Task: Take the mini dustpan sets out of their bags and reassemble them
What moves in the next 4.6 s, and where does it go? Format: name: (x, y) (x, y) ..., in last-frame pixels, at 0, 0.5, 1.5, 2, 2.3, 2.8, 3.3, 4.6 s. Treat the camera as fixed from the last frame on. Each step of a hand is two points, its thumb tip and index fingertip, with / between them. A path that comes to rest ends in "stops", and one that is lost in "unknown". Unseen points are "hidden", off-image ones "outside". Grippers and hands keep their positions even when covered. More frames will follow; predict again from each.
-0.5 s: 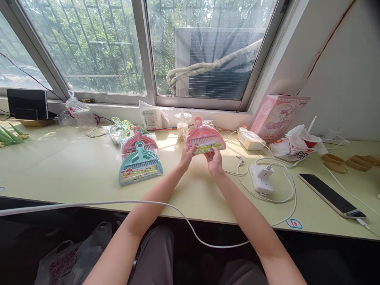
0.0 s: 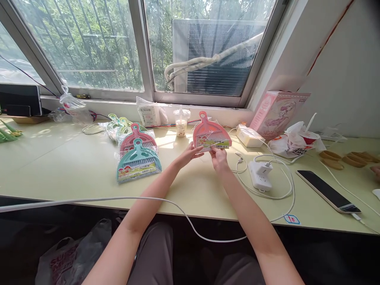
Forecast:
pink mini dustpan: (211, 133) (202, 137) (204, 137) (192, 137) (191, 141) (194, 143) (193, 145) (136, 153)
pink mini brush with white bristles: (210, 132) (201, 135) (204, 136) (191, 136) (191, 139) (193, 142) (192, 143) (135, 151)
colorful paper label card: (215, 143) (205, 145) (209, 146) (196, 143) (194, 146) (196, 149) (196, 155) (140, 163)
clear plastic bag: (212, 135) (203, 138) (206, 139) (193, 139) (193, 142) (195, 145) (193, 147) (136, 155)
bagged teal dustpan set: (138, 162) (138, 162) (138, 162) (138, 162) (138, 162) (138, 162) (138, 162) (117, 145)
bagged pink dustpan set: (137, 139) (137, 139) (137, 139) (137, 139) (137, 139) (137, 139) (137, 139) (127, 140)
left hand: (202, 146)/(202, 141) (194, 139)/(194, 135) (204, 149)/(197, 138) (190, 146)/(187, 138) (187, 148)/(187, 143) (192, 153)/(192, 148) (190, 158)/(185, 140) (124, 168)/(116, 160)
right hand: (209, 144)/(216, 140) (203, 146)/(208, 142) (207, 145)/(210, 143) (214, 148)/(209, 143) (212, 148)/(206, 147) (210, 147)/(210, 147) (206, 154)/(205, 152) (155, 163)/(158, 154)

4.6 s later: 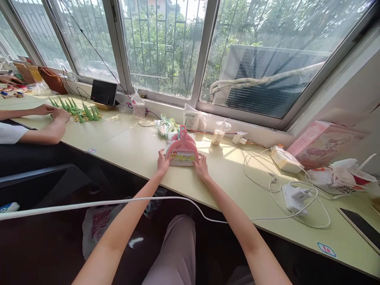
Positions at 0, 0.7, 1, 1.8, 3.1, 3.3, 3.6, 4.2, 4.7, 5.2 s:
pink mini dustpan: (182, 149) (199, 139) (200, 139) (201, 144) (229, 146) (228, 143) (231, 143) (217, 136) (230, 140) (228, 141)
pink mini brush with white bristles: (182, 147) (199, 137) (201, 137) (201, 143) (229, 144) (228, 143) (231, 143) (218, 137) (230, 141) (228, 142)
colorful paper label card: (182, 158) (198, 146) (203, 149) (201, 152) (230, 153) (228, 155) (229, 154) (230, 160) (232, 166) (232, 166)
clear plastic bag: (182, 150) (199, 141) (201, 140) (201, 146) (230, 147) (229, 144) (233, 144) (220, 138) (233, 142) (230, 143)
bagged teal dustpan set: (171, 139) (187, 134) (190, 134) (200, 144) stops
bagged pink dustpan set: (176, 136) (191, 129) (193, 130) (196, 134) stops
left hand: (172, 158)/(168, 150) (190, 144)/(185, 137) (204, 149)/(205, 139) (189, 151)/(186, 157) (224, 148)/(222, 143) (222, 146)/(222, 142) (222, 147)/(225, 143) (210, 141)/(213, 137) (223, 145)/(227, 139) (219, 146)/(218, 140)
right hand: (195, 161)/(198, 153) (207, 146)/(213, 143) (209, 146)/(214, 144) (230, 163)/(225, 164) (240, 164)/(247, 157) (240, 158)/(241, 157) (235, 158)/(239, 159) (237, 164)/(241, 156) (245, 156)/(242, 157) (244, 154)/(236, 157)

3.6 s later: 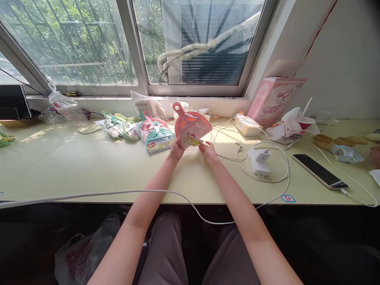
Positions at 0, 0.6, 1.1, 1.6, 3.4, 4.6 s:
pink mini dustpan: (192, 127) (176, 123) (188, 124) (188, 126) (189, 133) (189, 132)
pink mini brush with white bristles: (192, 127) (176, 124) (188, 125) (188, 126) (190, 134) (189, 133)
colorful paper label card: (194, 139) (196, 145) (197, 152) stops
clear plastic bag: (192, 128) (176, 125) (188, 126) (188, 128) (132, 135) (106, 162)
left hand: (181, 134)/(183, 129) (167, 132)/(169, 126) (179, 133)/(182, 125) (177, 134)/(177, 128) (128, 130)/(133, 128) (182, 133)/(181, 128)

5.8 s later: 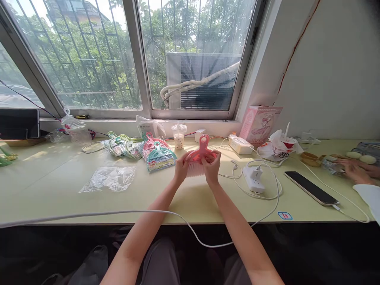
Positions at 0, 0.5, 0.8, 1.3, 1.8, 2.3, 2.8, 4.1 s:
pink mini dustpan: (200, 157) (196, 159) (195, 159) (197, 156) (197, 157) (196, 157) (182, 151) (180, 160)
pink mini brush with white bristles: (198, 160) (197, 162) (196, 161) (198, 157) (199, 158) (198, 158) (220, 172) (223, 169)
left hand: (190, 155)/(194, 151) (187, 154)/(191, 151) (188, 153)/(192, 151) (190, 157)/(190, 151) (193, 158)/(192, 152) (187, 156)/(191, 151) (168, 147)/(170, 150) (169, 151)/(169, 149)
right hand: (203, 156)/(211, 154) (209, 152)/(210, 154) (207, 153)/(203, 158) (201, 154)/(204, 152) (200, 157)/(201, 158) (196, 155)/(198, 155) (216, 162)/(218, 165) (222, 157)/(221, 155)

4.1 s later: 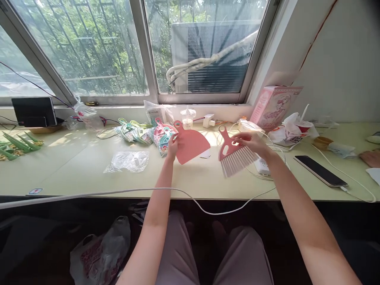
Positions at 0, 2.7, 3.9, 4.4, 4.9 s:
pink mini dustpan: (191, 145) hidden (199, 148) (195, 148) (195, 150)
pink mini brush with white bristles: (233, 153) hidden (199, 150) (194, 151) (194, 150)
colorful paper label card: (205, 155) (205, 155) (212, 130) (207, 151) (199, 154)
right hand: (234, 141)/(232, 139) (212, 139)/(208, 138) (212, 140)/(224, 126) (209, 144)/(208, 148) (202, 149)/(198, 143)

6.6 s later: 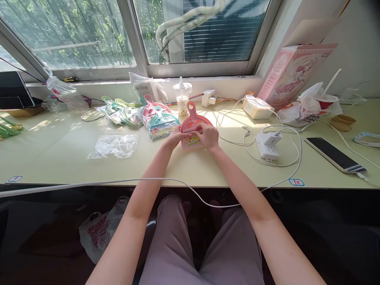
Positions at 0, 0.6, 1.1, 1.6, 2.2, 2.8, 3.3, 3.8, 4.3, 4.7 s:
pink mini dustpan: (195, 127) (191, 126) (190, 119) (190, 121) (197, 122) (197, 126) (212, 110) (199, 132) (198, 129) (199, 122)
pink mini brush with white bristles: (194, 128) (191, 127) (189, 120) (189, 122) (197, 123) (196, 126) (211, 109) (200, 132) (199, 128) (199, 122)
colorful paper label card: (191, 141) (194, 136) (192, 131) (192, 132) (202, 129) (200, 133) (213, 120) (207, 138) (206, 134) (202, 131)
clear plastic bag: (115, 146) (115, 146) (115, 146) (115, 146) (115, 146) (90, 161) (177, 113) (159, 122) (165, 120) (179, 116)
left hand: (195, 136)/(194, 128) (188, 133)/(187, 123) (187, 129)/(181, 113) (186, 130)/(179, 114) (123, 156)/(130, 153) (103, 159)/(106, 159) (180, 124)/(184, 124) (171, 124)/(173, 127) (176, 120)/(179, 122) (195, 122)/(198, 115)
right hand: (192, 131)/(195, 131) (211, 124)/(212, 119) (199, 124)/(201, 122) (195, 127)/(197, 123) (202, 129)/(204, 125) (202, 132)/(205, 129) (212, 119)/(215, 118) (208, 132)/(207, 128) (206, 131)/(205, 126) (201, 128)/(201, 123)

